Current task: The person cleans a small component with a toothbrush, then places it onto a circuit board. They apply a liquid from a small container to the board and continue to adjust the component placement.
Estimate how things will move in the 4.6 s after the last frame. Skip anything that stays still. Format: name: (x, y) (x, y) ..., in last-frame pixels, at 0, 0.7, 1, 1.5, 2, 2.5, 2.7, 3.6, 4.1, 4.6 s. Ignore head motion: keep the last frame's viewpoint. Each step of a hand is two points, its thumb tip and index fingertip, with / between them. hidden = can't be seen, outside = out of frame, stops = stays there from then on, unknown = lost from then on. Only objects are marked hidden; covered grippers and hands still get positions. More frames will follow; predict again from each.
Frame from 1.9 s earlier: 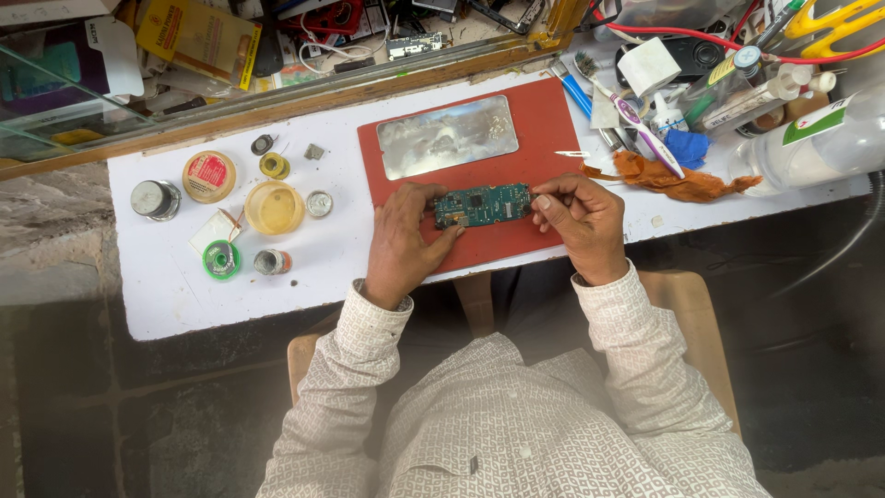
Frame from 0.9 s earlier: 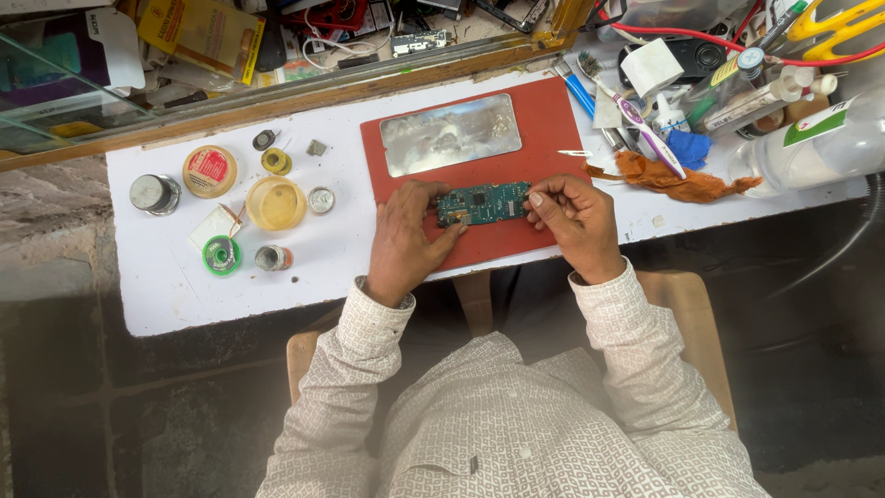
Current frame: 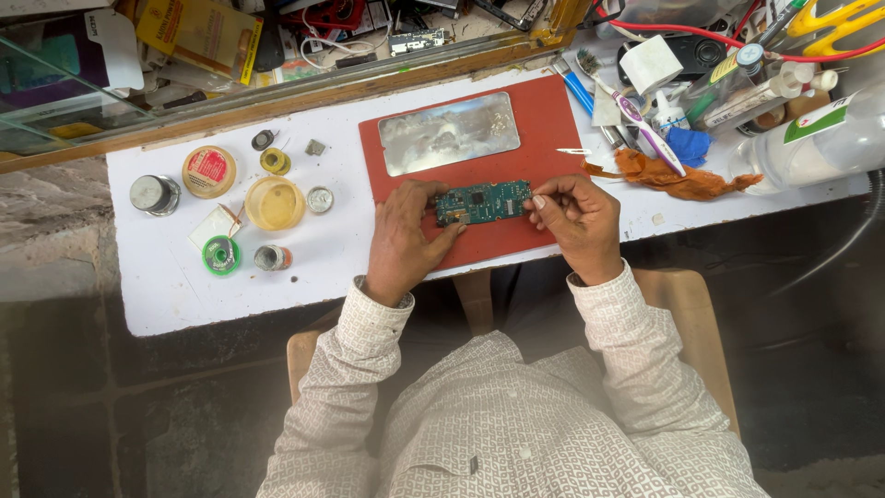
tiny black chip: (530, 202) (524, 205) (521, 205) (521, 206) (506, 217) (501, 221) (501, 223) (514, 228) (520, 231) (521, 226)
left hand: (461, 228)/(444, 192) (456, 230)/(439, 194) (456, 231)/(439, 195) (456, 231)/(440, 195) (467, 231)/(461, 202) (493, 226)/(493, 217) (492, 229)/(492, 220) (496, 262)/(489, 249) (459, 233)/(437, 189) (460, 232)/(441, 195)
right hand: (537, 199)/(539, 192) (527, 213)/(542, 183) (526, 209)/(542, 176) (526, 213)/(532, 180) (513, 220)/(524, 184) (510, 224)/(519, 190) (510, 224)/(517, 195) (524, 248)/(515, 239) (531, 237)/(530, 224) (529, 232)/(530, 226)

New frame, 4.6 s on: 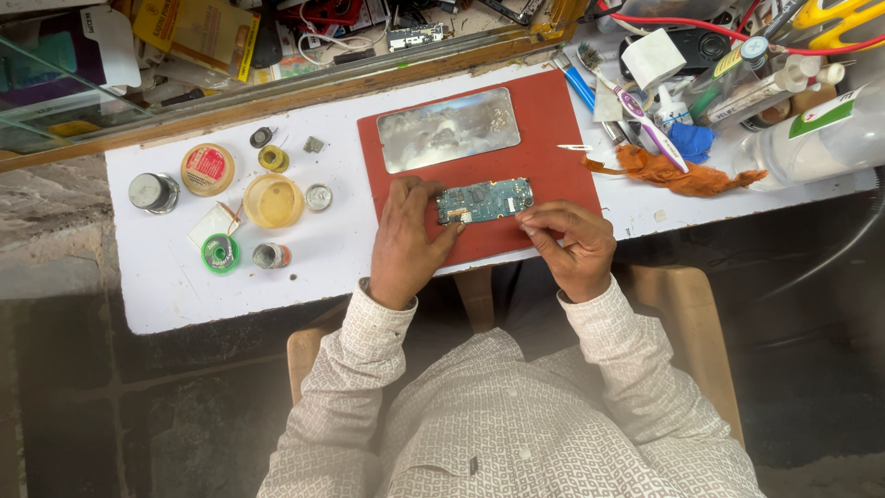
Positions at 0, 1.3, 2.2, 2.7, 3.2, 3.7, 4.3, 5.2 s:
tiny black chip: (520, 220) (524, 212) (519, 210) (517, 210) (516, 210) (516, 208) (536, 211) (553, 216)
right hand: (529, 225)/(530, 219) (527, 221)/(530, 204) (523, 218)/(526, 202) (522, 216)/(524, 201) (520, 215)/(521, 201) (521, 214)/(522, 198) (543, 216)/(543, 207) (579, 209)/(579, 201)

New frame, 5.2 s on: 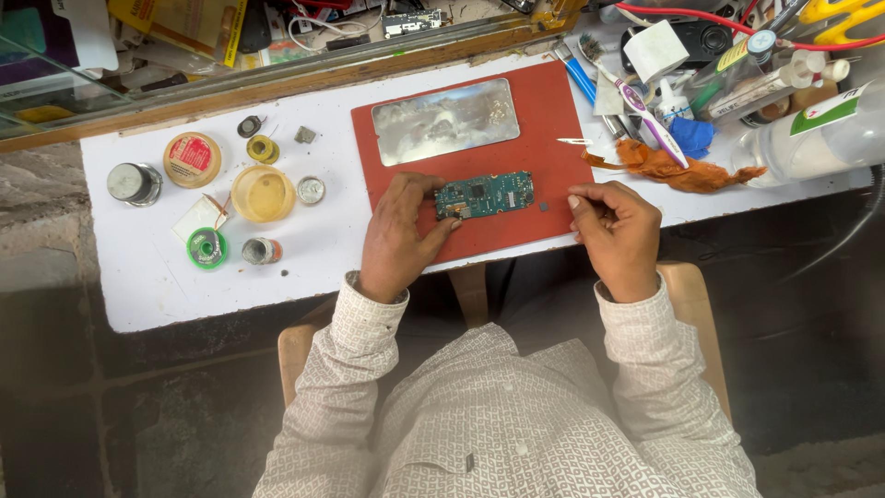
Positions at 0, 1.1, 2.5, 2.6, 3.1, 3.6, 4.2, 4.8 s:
green circuit board: (484, 195) (471, 201) (522, 210) stops
thin metal blade tool: (574, 141) (574, 141) (578, 139) (584, 134) (622, 169) (641, 184) (681, 182) (753, 179)
small gray jar with orange label: (261, 250) (261, 250) (261, 250) (261, 250) (307, 244) (282, 229) (293, 243) (293, 243)
left hand: (456, 224)/(439, 188) (440, 231)/(423, 195) (343, 303)/(304, 307) (323, 267)/(268, 265) (325, 239)/(279, 236) (294, 228)/(246, 224) (413, 245)/(401, 239) (416, 251)/(408, 251)
right hand: (571, 201)/(570, 193) (553, 224)/(552, 204) (581, 144)/(586, 131) (586, 141)/(587, 131) (631, 168)/(633, 164) (647, 185)/(655, 178) (687, 181)/(698, 177) (753, 183)/(758, 182)

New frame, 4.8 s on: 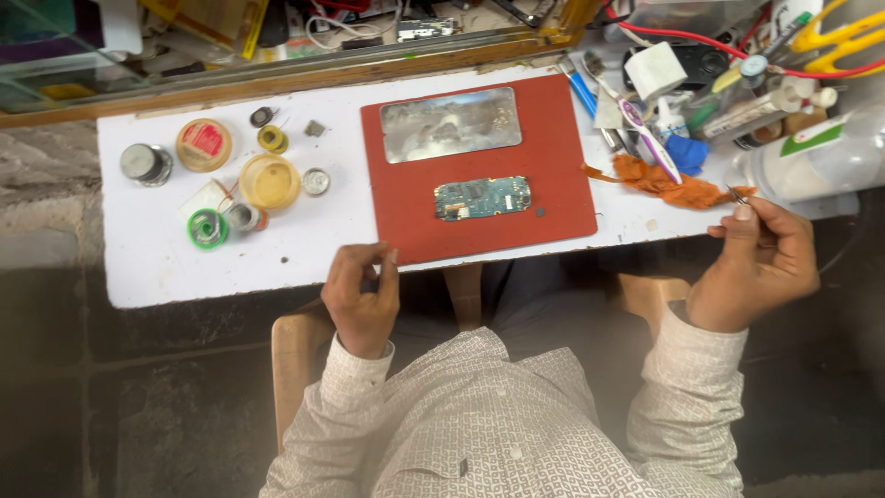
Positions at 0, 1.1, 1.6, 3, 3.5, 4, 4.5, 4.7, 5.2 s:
thin metal blade tool: (736, 195) (632, 212) (469, 233) (459, 249) (451, 262) (456, 263) (458, 265) (461, 267) (475, 248)
round translucent yellow flux container: (270, 183) (290, 191) (413, 227) (444, 236) (442, 242) (446, 242) (448, 244) (450, 245) (444, 238)
left hand: (394, 252)/(385, 251) (324, 201)/(257, 164) (417, 242)/(392, 194) (446, 237)/(448, 227) (444, 241)/(438, 228) (448, 242)/(441, 230) (454, 247)/(442, 230) (452, 248)/(443, 229) (461, 252)/(428, 204)
right hand: (740, 205)/(745, 204) (637, 219)/(646, 211) (483, 237)/(484, 228) (469, 250)/(465, 242) (465, 268)/(456, 260) (476, 268)/(464, 259) (475, 270)/(463, 256) (481, 272)/(471, 262) (491, 257)/(490, 243)

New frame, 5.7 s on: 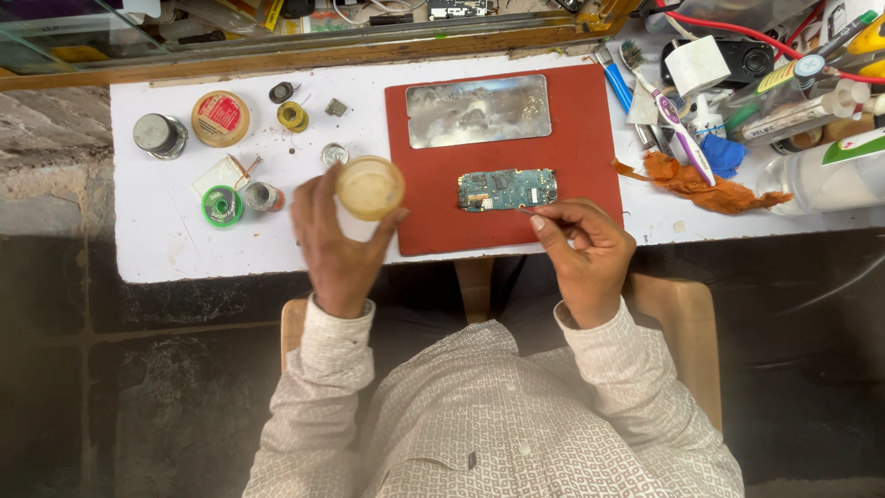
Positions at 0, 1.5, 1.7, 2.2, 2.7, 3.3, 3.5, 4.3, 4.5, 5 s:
thin metal blade tool: (527, 210) (517, 210) (516, 210) (515, 210) (513, 210) (549, 207) (544, 210) hidden hidden hidden
round translucent yellow flux container: (371, 188) (334, 201) (334, 201) (334, 201) (334, 201) (334, 201) (337, 197) (455, 216) stops
left hand: (408, 213)/(339, 166) (480, 242)/(471, 208) (479, 241)/(471, 209) (479, 242)/(470, 209) (480, 242)/(470, 208) (376, 214)/(284, 194) (372, 210)/(286, 183) (455, 242)/(460, 222) (455, 242)/(452, 217) (464, 248)/(443, 214)
right hand: (536, 221)/(538, 211) (528, 221)/(528, 217) (528, 221)/(528, 217) (528, 220)/(526, 216) (527, 217)/(525, 213) (556, 213)/(562, 204) (552, 220)/(558, 211) (471, 216)/(474, 207) (471, 224)/(473, 215) (474, 219)/(479, 214)

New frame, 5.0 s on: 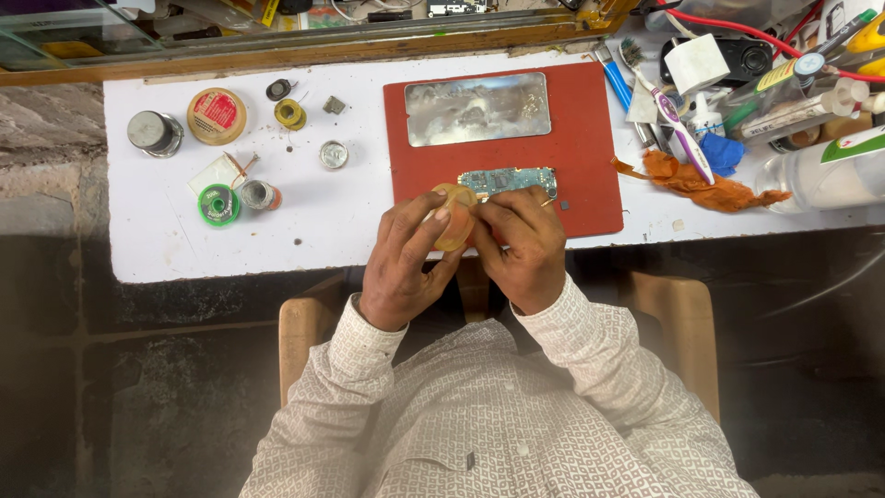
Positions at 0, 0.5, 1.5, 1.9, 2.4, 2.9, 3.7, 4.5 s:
thin metal blade tool: hidden (468, 219) (514, 206) (511, 205) (509, 204) (507, 205) (514, 210) (510, 212)
round translucent yellow flux container: (451, 216) (452, 218) (313, 198) stops
left hand: (462, 243)/(443, 209) (465, 245)/(439, 212) (347, 210)/(277, 190) (377, 224)/(352, 207) (476, 235)/(472, 210) stops
right hand: (473, 215)/(477, 210) (474, 226)/(473, 218) (526, 211)/(526, 207) (526, 212)/(525, 206) (524, 213)/(522, 208) (519, 214)/(519, 209) (530, 222)/(527, 218) (524, 214)/(525, 206)

